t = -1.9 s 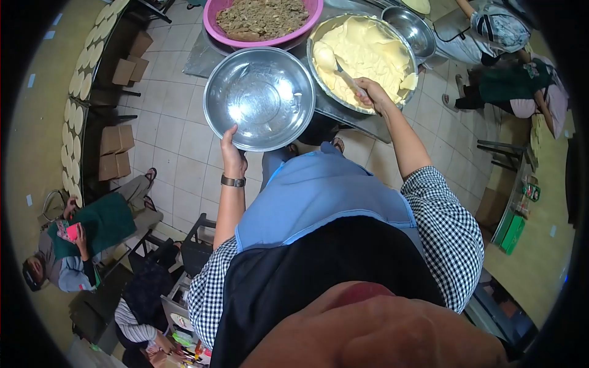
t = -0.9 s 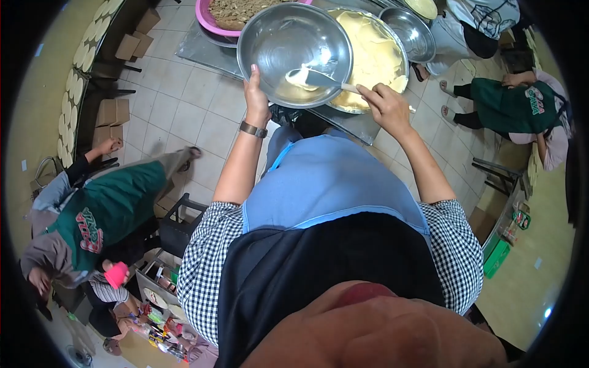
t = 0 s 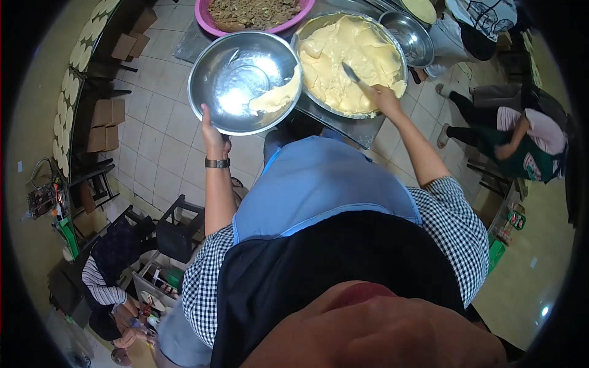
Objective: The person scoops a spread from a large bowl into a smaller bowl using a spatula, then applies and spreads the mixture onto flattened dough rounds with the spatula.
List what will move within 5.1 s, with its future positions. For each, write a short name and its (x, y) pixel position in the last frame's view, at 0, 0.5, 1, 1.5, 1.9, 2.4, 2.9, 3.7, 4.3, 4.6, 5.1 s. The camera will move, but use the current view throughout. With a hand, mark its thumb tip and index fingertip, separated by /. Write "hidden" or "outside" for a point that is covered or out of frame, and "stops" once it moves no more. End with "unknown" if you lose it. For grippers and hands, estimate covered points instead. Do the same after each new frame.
medium stainless steel bowl: (245, 84) (236, 84) (267, 68) (295, 64) (271, 67) (246, 83) (256, 76) (300, 64) (260, 73) (261, 81) (274, 81)
long-handled gray spatula: (363, 85) (334, 75) (369, 62) (355, 94) (394, 86) (341, 74) (349, 64) (376, 103) (364, 88) (347, 87) (361, 68)
left hand: (203, 104)/(217, 98) (195, 106)/(208, 101) (223, 80)/(239, 76) (250, 66)/(266, 65) (222, 76)/(238, 74) (201, 102)/(216, 97) (208, 93)/(224, 88) (251, 67)/(266, 66) (212, 88)/(228, 85) (214, 98)/(229, 92) (226, 95)/(239, 90)
right hand: (372, 89)/(371, 89) (347, 82)/(340, 82) (388, 77)/(379, 74) (386, 111)/(372, 95) (415, 103)/(408, 89) (345, 72)/(339, 75) (362, 73)/(354, 72) (406, 124)/(395, 110) (372, 93)/(373, 94) (347, 80)/(343, 85) (377, 79)/(368, 78)

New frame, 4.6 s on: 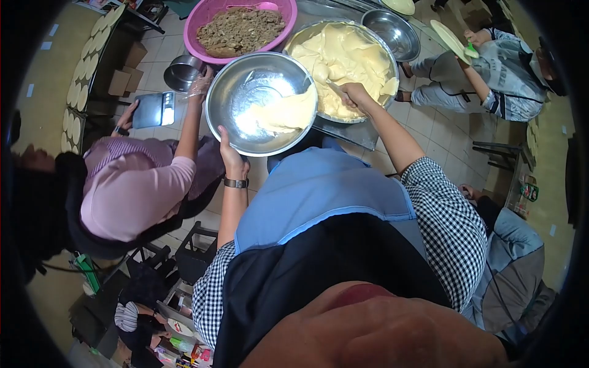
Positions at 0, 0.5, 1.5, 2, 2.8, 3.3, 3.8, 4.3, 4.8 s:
medium stainless steel bowl: (261, 104) (273, 102) (317, 89) (316, 68) (269, 113) (271, 105) (293, 87) (267, 86) hidden
long-handled gray spatula: (342, 96) (352, 75) (415, 110) (412, 99) (351, 86) (355, 75) (337, 106) (375, 94) (337, 87)
left hand: (219, 126)/(232, 119) (231, 122)/(242, 115) (280, 99)/(285, 97) (280, 78)/(285, 77) (230, 140)/(240, 130) (232, 125)/(243, 117) (251, 96)/(264, 92) (223, 105)/(236, 97) unknown
right hand: (342, 89)/(339, 94) (369, 84)/(360, 83) (435, 131)/(431, 116) (426, 117)/(422, 109) (352, 83)/(347, 83) (369, 84)/(363, 79) (364, 123)/(354, 109) (400, 116)/(395, 105) (342, 87)/(337, 91)

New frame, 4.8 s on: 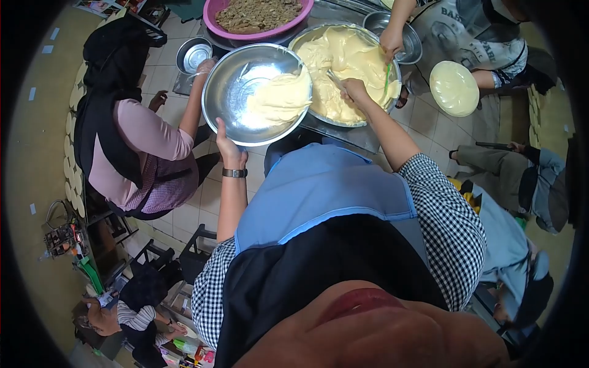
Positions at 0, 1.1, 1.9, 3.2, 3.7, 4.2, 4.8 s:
medium stainless steel bowl: hidden (294, 74) (283, 90) (300, 93) (286, 82) (277, 98) (283, 101)
long-handled gray spatula: (339, 84) (338, 94) (359, 85) (341, 96) (389, 104) (352, 96) (351, 71)
right hand: (343, 84)/(339, 88) (366, 107)/(360, 96) (367, 87)/(367, 87) (367, 109)/(362, 99) (412, 121)/(404, 108) (354, 92)/(352, 96) (366, 79)/(358, 77)

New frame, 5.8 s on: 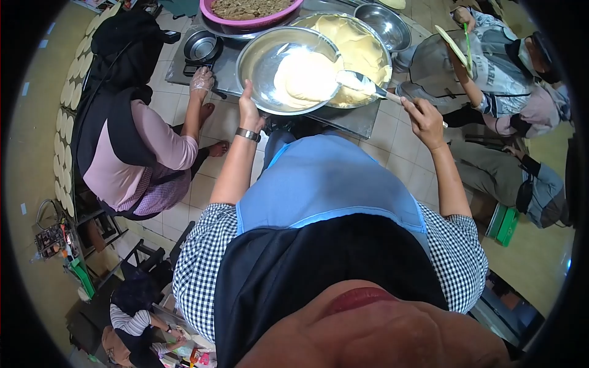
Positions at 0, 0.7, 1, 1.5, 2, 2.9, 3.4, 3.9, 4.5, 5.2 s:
medium stainless steel bowl: (289, 71) (266, 103) (267, 101) (270, 81) (273, 78) (254, 115) (248, 122) (236, 149) (187, 243) (162, 269)
long-handled gray spatula: (383, 93) (339, 70) (334, 62) (352, 52) (297, 104) (354, 97) (336, 115) (346, 90) (194, 214) (148, 273)
left hand: (247, 79)/(262, 79) (239, 130)/(243, 123) (242, 128)/(244, 122) (238, 100)/(246, 96) (238, 89)/(248, 88) (224, 136)/(232, 127) (220, 143)/(227, 133) (215, 179)/(221, 166) (190, 270)/(190, 261) (171, 293)/(172, 283)
right hand: (412, 112)/(403, 98) (342, 70)/(338, 70) (345, 67)/(337, 65) (368, 68)/(359, 64) (323, 120)/(315, 107) (387, 117)/(379, 104) (363, 114)/(363, 119) (370, 92)/(370, 95) (209, 207)/(212, 207) (152, 262)/(153, 256)

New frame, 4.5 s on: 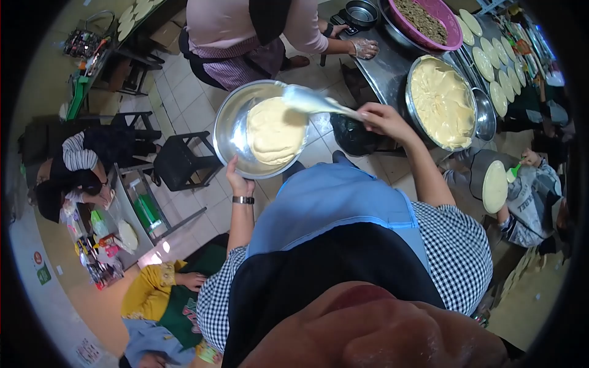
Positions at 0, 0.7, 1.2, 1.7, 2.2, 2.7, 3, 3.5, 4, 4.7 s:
medium stainless steel bowl: (261, 129) (191, 132) (168, 149) (169, 152) (170, 149) (169, 149) (170, 151) (169, 150) (166, 151) (150, 151)
long-handled gray spatula: (335, 108) (198, 115) (162, 129) (166, 130) (167, 124) (164, 123) (168, 126) (166, 125) (162, 127) (135, 127)
left hand: (236, 156)/(241, 148) (179, 163)/(185, 156) (161, 180)/(168, 174) (162, 183)/(169, 176) (163, 179)/(170, 174) (162, 181)/(169, 175) (164, 183)/(170, 178) (164, 182)/(169, 177) (161, 183)/(167, 178) (143, 183)/(151, 174)
right hand: (364, 115)/(359, 118) (223, 108)/(227, 104) (177, 119)/(182, 113) (181, 123)/(185, 116) (181, 117)/(185, 110) (181, 114)/(185, 108) (184, 118)/(187, 112) (183, 117)/(185, 111) (176, 119)/(182, 112) (147, 121)/(151, 116)

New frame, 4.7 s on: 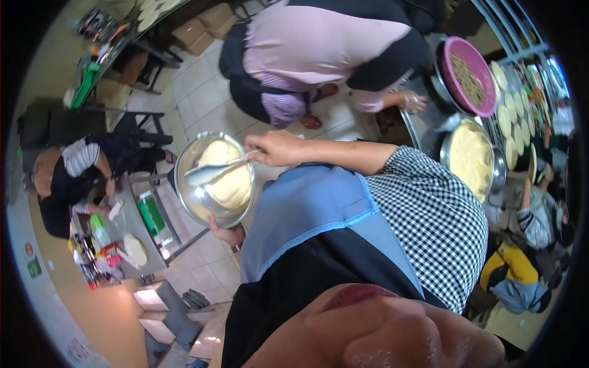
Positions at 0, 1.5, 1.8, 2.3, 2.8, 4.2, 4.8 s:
medium stainless steel bowl: (214, 180) outside outside outside outside outside outside
long-handled gray spatula: (227, 166) outside outside outside outside outside outside
left hand: (210, 217)/(213, 205) outside outside outside outside outside outside
right hand: (249, 162)/(249, 154) outside outside outside outside outside outside

